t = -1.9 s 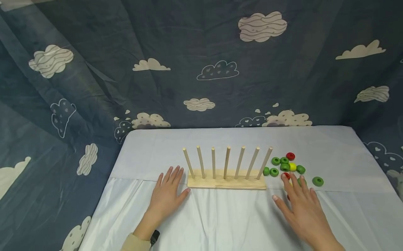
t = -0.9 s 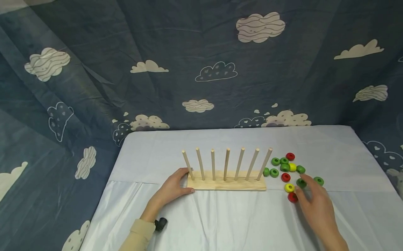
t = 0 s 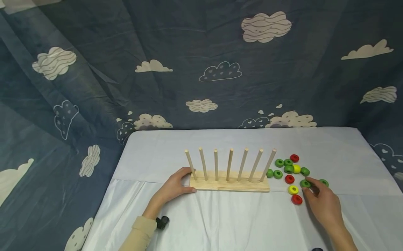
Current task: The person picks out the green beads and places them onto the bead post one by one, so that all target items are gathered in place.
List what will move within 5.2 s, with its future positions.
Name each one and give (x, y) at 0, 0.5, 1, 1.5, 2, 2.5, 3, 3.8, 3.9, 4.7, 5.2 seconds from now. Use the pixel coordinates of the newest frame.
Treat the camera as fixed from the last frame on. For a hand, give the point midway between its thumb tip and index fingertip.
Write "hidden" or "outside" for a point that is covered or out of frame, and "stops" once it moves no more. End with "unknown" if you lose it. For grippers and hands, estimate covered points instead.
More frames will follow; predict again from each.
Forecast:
green wooden bead: (305, 184) (305, 184) (306, 175) (304, 167) (299, 156) (293, 146) (281, 139) (259, 135) (256, 134) (233, 133) (216, 135)
right hand: (310, 184) (310, 183) (311, 175) (308, 164) (302, 155) (296, 146) (284, 140) (262, 137) (260, 137) (238, 137) (222, 138)

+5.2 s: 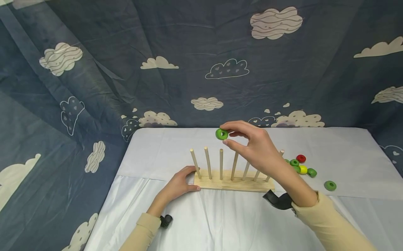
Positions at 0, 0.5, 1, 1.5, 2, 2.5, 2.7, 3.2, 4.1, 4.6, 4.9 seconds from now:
green wooden bead: (222, 134) (207, 137) (194, 142) (191, 148) (191, 151) (193, 157) (200, 177) stops
right hand: (228, 137) (213, 140) (201, 144) (198, 150) (198, 153) (199, 152) (200, 149) (204, 151) (227, 184) (250, 187) (266, 189)

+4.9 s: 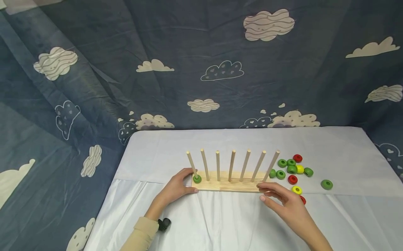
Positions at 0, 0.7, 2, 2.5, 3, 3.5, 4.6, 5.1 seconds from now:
green wooden bead: (327, 184) (327, 184) (327, 184) (326, 183) (327, 183) (321, 174) (297, 151) (291, 143)
right hand: (263, 189) (297, 190) (332, 179) (332, 181) (332, 181) (326, 172) (304, 152) (297, 146)

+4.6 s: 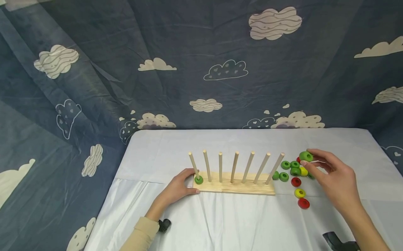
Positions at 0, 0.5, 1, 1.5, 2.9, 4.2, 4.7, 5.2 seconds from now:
green wooden bead: (306, 157) (301, 149) (289, 145) (268, 143) (215, 148) (190, 150) (190, 153) (198, 176)
right hand: (309, 154) (302, 149) (291, 146) (271, 146) (220, 151) (196, 152) stops

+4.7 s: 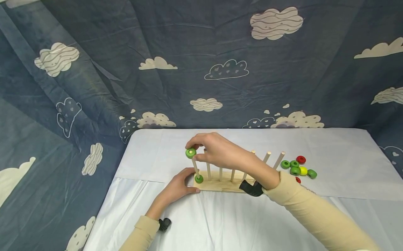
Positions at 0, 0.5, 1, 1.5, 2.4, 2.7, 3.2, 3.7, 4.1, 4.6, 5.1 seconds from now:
green wooden bead: (191, 153) (199, 176) stops
right hand: (196, 155) (198, 152) (200, 153) (209, 173) (242, 192) (254, 194) (283, 193) (309, 185) (317, 177) (316, 174) (313, 176)

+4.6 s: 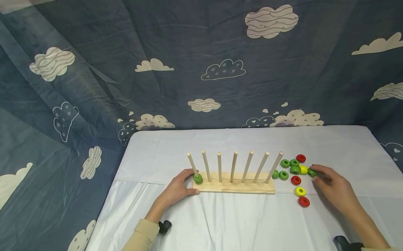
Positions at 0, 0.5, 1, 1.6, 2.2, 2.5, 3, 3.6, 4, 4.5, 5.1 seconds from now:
green wooden bead: (312, 172) (309, 174) (313, 178) (310, 170) (302, 158) (299, 151) (296, 143) (276, 142) (260, 142) (243, 143) (219, 144)
right hand: (316, 173) (313, 174) (316, 177) (313, 169) (306, 157) (301, 152) (301, 146) (282, 145) (267, 146) (251, 147) (227, 147)

